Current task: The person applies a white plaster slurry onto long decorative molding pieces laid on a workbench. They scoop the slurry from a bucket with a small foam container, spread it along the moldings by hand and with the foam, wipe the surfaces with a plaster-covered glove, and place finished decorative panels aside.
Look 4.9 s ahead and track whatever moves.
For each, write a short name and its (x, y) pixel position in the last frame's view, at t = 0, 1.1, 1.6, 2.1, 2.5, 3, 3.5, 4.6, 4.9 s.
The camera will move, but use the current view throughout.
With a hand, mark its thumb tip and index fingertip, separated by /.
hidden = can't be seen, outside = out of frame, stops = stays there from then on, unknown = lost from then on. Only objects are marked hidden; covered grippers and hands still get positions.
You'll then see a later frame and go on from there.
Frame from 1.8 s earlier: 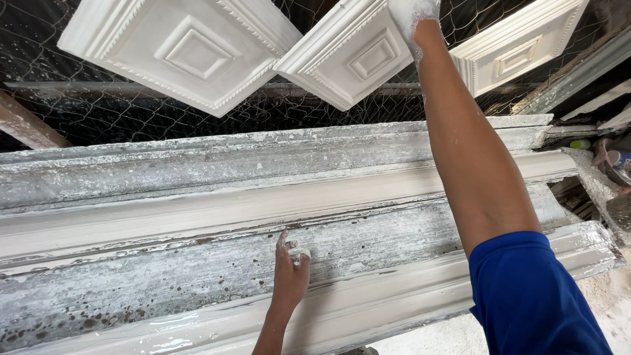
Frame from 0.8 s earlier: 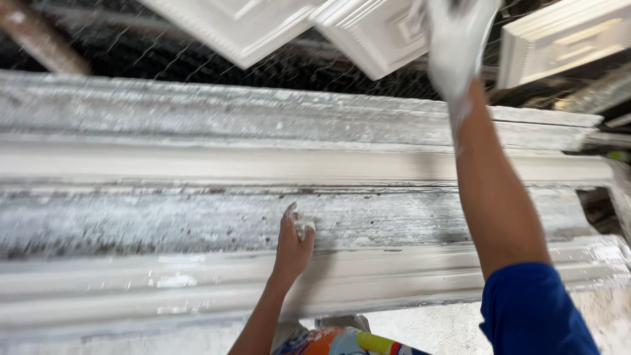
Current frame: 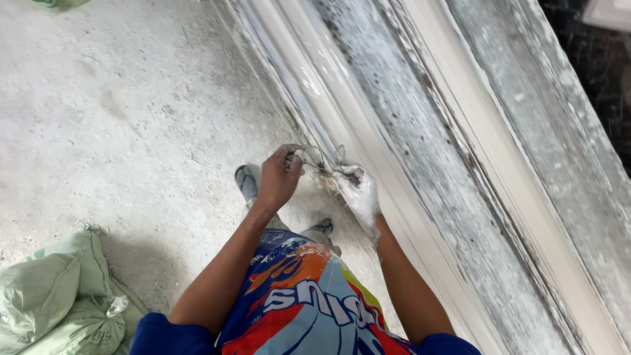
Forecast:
bunch of thin wire loops: (338, 166) outside outside stops
single bent wire loop: (311, 156) outside outside outside outside outside hidden hidden hidden
left hand: (297, 157)/(299, 149) outside outside outside outside outside outside outside outside
right hand: (337, 176)/(337, 173) outside outside outside outside outside outside outside outside

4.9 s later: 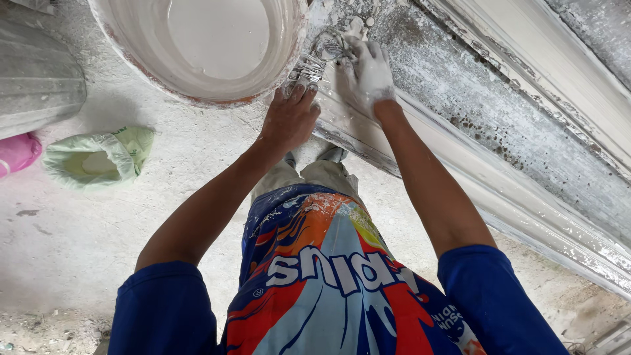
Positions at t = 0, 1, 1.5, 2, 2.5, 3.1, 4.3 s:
left hand: (312, 120)/(312, 111) (327, 64)/(314, 42) (303, 54)/(290, 38) (304, 57)/(296, 39) (306, 55)/(316, 36) (325, 78)/(320, 74) (330, 90)/(328, 71)
right hand: (348, 64)/(349, 45) (340, 67)/(338, 61) (315, 59)/(310, 40) (337, 62)/(334, 53) (334, 86)/(337, 78) (336, 85)/(341, 83) (340, 107)/(344, 85)

